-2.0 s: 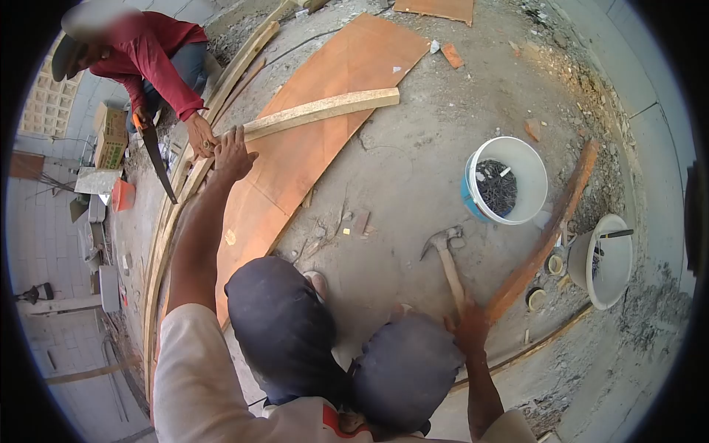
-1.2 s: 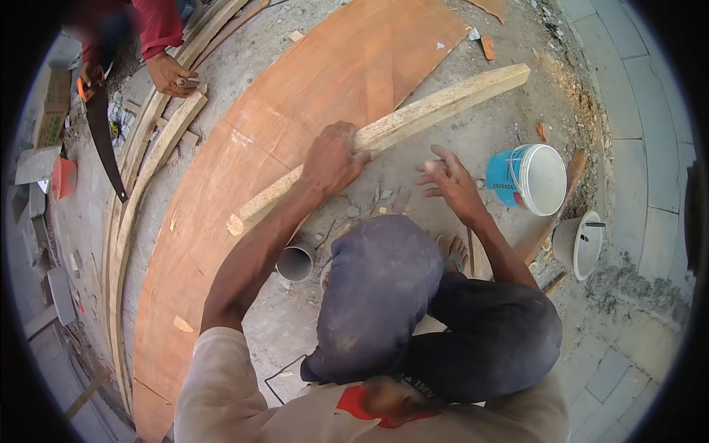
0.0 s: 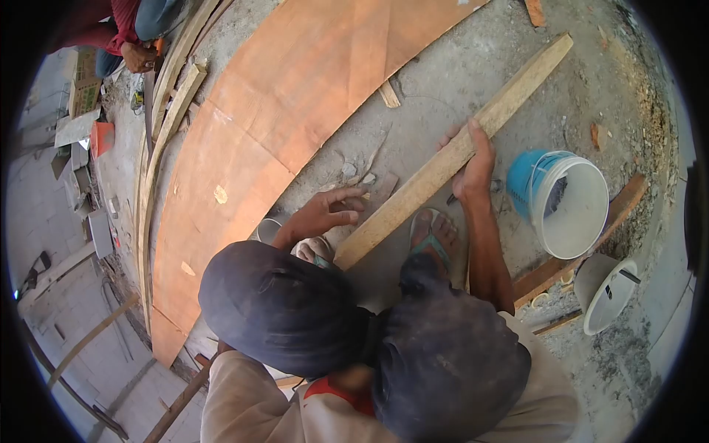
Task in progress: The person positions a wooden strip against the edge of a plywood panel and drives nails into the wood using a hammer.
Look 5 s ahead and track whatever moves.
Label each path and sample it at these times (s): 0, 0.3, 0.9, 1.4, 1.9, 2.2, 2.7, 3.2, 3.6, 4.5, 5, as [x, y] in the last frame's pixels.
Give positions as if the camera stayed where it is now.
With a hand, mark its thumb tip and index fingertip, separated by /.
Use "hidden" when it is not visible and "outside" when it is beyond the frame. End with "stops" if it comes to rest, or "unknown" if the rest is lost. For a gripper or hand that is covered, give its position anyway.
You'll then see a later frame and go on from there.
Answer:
long pale wooden strip: [460, 151] [452, 129] [447, 136] [479, 148] [479, 148] [479, 148] [473, 147] [446, 110] [400, 47] [391, 34] [422, 53]
long orange plywood panel: [253, 138] [253, 138] [253, 127] [270, 102] [267, 104] [271, 105] [276, 99] [272, 86] [246, 74] [223, 62] [241, 58]
short wood offcut: [389, 94] [389, 94] [389, 94] [395, 92] [393, 90] [428, 107] [570, 147] stops
left hand: [349, 210]/[347, 178] [261, 198]/[285, 193] [312, 171]/[295, 145] [320, 139]/[319, 115] [322, 130]/[330, 107] [323, 129]/[333, 108] [327, 129]/[338, 107] [312, 119]/[323, 100] [293, 117]/[304, 91] [280, 108]/[276, 75] [277, 109]/[279, 78]
right hand: [473, 122]/[464, 123] [470, 107]/[453, 105] [447, 124]/[481, 116] [406, 112]/[419, 102] [397, 107]/[415, 92] [432, 156]/[447, 147] [452, 160]/[505, 148] [440, 125]/[478, 99] [411, 46]/[443, 30] [370, 56]/[361, 54] [397, 83]/[395, 82]

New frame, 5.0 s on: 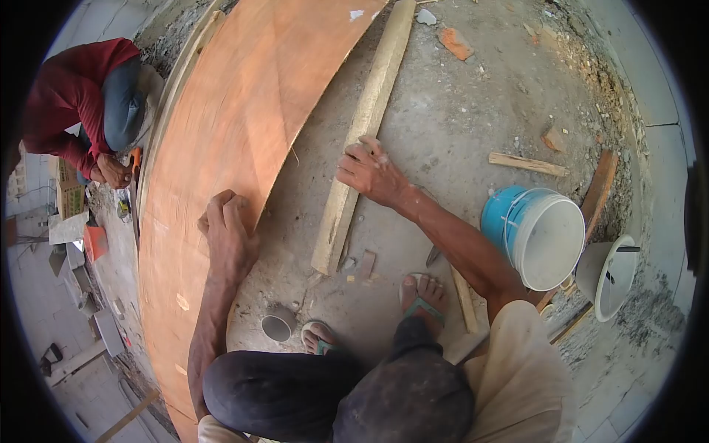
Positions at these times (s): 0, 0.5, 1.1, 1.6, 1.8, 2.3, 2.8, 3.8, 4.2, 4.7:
long pale wooden strip: [362, 135] [331, 139] [347, 115] [342, 119] [331, 121] [329, 110] [344, 114] [338, 122] [340, 107] [343, 119]
long orange plywood panel: [205, 183] [205, 218] [220, 183] [217, 185] [212, 174] [216, 175] [207, 179] [219, 199] [226, 192] [226, 192]
left hand: [248, 226]/[242, 201] [260, 228]/[260, 201] [261, 224]/[258, 198] [256, 225]/[256, 198] [247, 222]/[244, 195] [249, 222]/[245, 195] [244, 219]/[237, 192] [263, 225]/[262, 197] [249, 249]/[225, 224] [263, 266]/[225, 240]
right hand: [347, 173]/[344, 173] [331, 142]/[316, 139] [334, 151]/[326, 150] [328, 147]/[322, 145] [313, 149]/[304, 147] [321, 140]/[302, 140] [340, 139]/[325, 141] [358, 110]/[360, 82] [413, 45]/[433, 35] [419, 3]/outside

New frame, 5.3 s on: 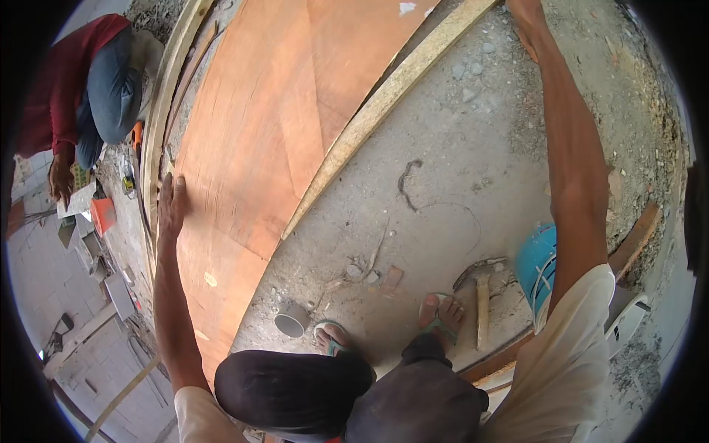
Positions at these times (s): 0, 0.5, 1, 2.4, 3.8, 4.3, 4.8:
long pale wooden strip: [379, 107] [394, 108] [389, 104] [389, 105] [379, 89] stops
long orange plywood panel: [238, 199] [254, 191] [246, 190] [252, 183] [227, 223] stops
claw hammer: [483, 301] [483, 301] [483, 301] [483, 301] [475, 312] [396, 204] [388, 189]
left hand: [179, 181]/[169, 177] [184, 162]/[188, 173] [175, 165]/[180, 183] [180, 156]/[185, 175] [309, 214]/[284, 167] [312, 200]/[294, 155] [311, 198]/[294, 154]
right hand: outside outside outside outside [466, 318]/[471, 310] [404, 192]/[382, 200] [396, 173]/[373, 184]

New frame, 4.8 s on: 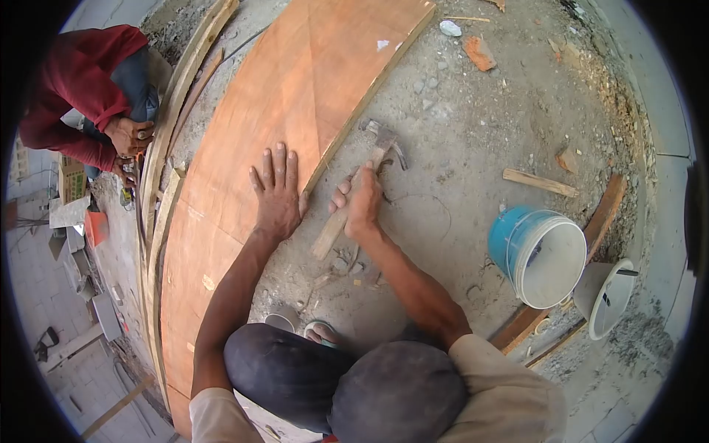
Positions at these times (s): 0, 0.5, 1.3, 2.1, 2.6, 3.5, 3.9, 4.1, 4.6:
claw hammer: [366, 177] [344, 243] [309, 271] [308, 269] [391, 218] [396, 229] stops
right hand: [371, 163]/[354, 174] [340, 237]/[332, 252] [310, 260]/[306, 273] [302, 262]/[300, 274] [394, 260]/[401, 231] [535, 243]/[538, 228] [529, 251]/[533, 246] [533, 253]/[538, 250] [474, 288]/[473, 284]

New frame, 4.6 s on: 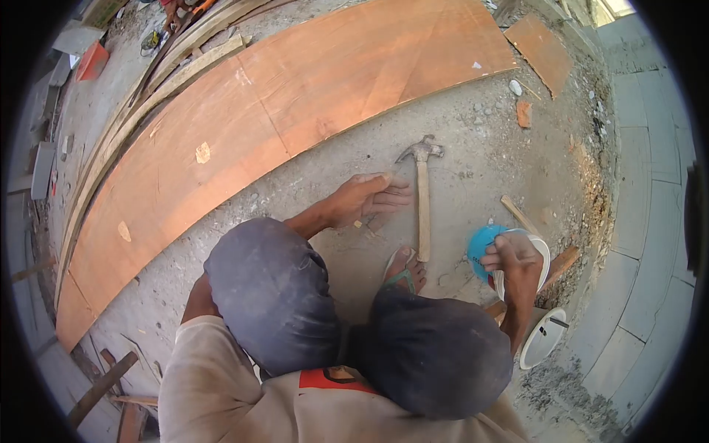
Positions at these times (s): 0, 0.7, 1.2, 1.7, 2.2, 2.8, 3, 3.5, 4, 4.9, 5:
claw hammer: [423, 194] [423, 194] [423, 194] [423, 192] [422, 185] [354, 166] [350, 163] [350, 157] [360, 155] [399, 208] [399, 208]
small bunch of nails: [495, 248] [365, 203] [369, 209] [320, 148] [312, 135] [309, 134] hidden hidden hidden [328, 178] [328, 188]
left hand: [388, 173]/[404, 186] [355, 179]/[363, 196] [370, 218]/[366, 215] [324, 158]/[320, 155] [312, 136]/[311, 133] [312, 136]/[313, 133] [311, 136]/[312, 133] [306, 137]/[309, 129] [289, 136]/[285, 110] [317, 162]/[342, 153] [318, 171]/[346, 163]
right hand: [499, 240]/[495, 239] [376, 199]/[376, 202] [376, 209]/[378, 213] [415, 209]/[434, 195] [415, 211]/[404, 211] [358, 196]/[363, 189] [355, 193]/[362, 189] [356, 193]/[363, 186] [354, 189]/[362, 181] [350, 192]/[351, 175] [333, 196]/[330, 181]

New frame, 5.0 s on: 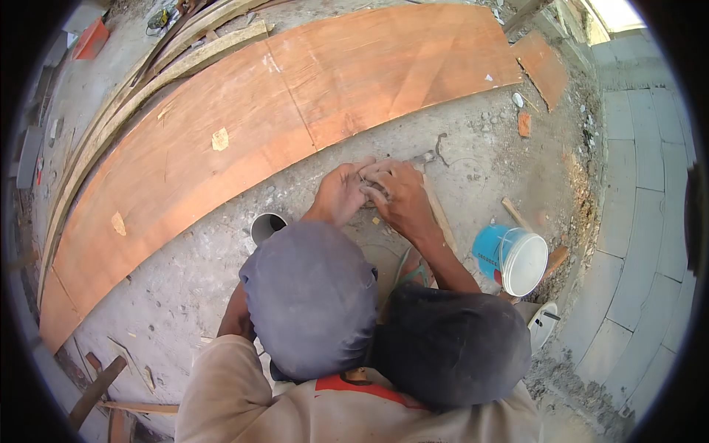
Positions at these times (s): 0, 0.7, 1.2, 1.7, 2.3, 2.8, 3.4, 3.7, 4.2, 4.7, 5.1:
claw hammer: [436, 210] [436, 210] [437, 187] [478, 167] [532, 115] [510, 135] [509, 154] [516, 148] [537, 107] [540, 87] [553, 88]
small bunch of nails: [367, 183] [353, 172] hidden hidden hidden hidden hidden hidden hidden hidden hidden
left hand: [358, 166]/[380, 160] [350, 161]/[354, 168] [374, 70]/[373, 75] [500, 69]/[497, 69] [497, 66]/[491, 67] [501, 63]/[498, 64] [516, 81]/[515, 82] [521, 71]/[520, 71] [518, 73]/[517, 73] [515, 73]/[515, 72] [514, 64]/[518, 62]
right hand: [372, 190]/[372, 176] [362, 173]/[371, 169] [436, 214]/[451, 202] [465, 182]/[456, 186] [513, 118]/[500, 115] [489, 139]/[484, 143] [486, 158]/[483, 164] [495, 152]/[491, 157] [522, 112]/[519, 116] [530, 98]/[534, 99] [541, 93]/[544, 95]

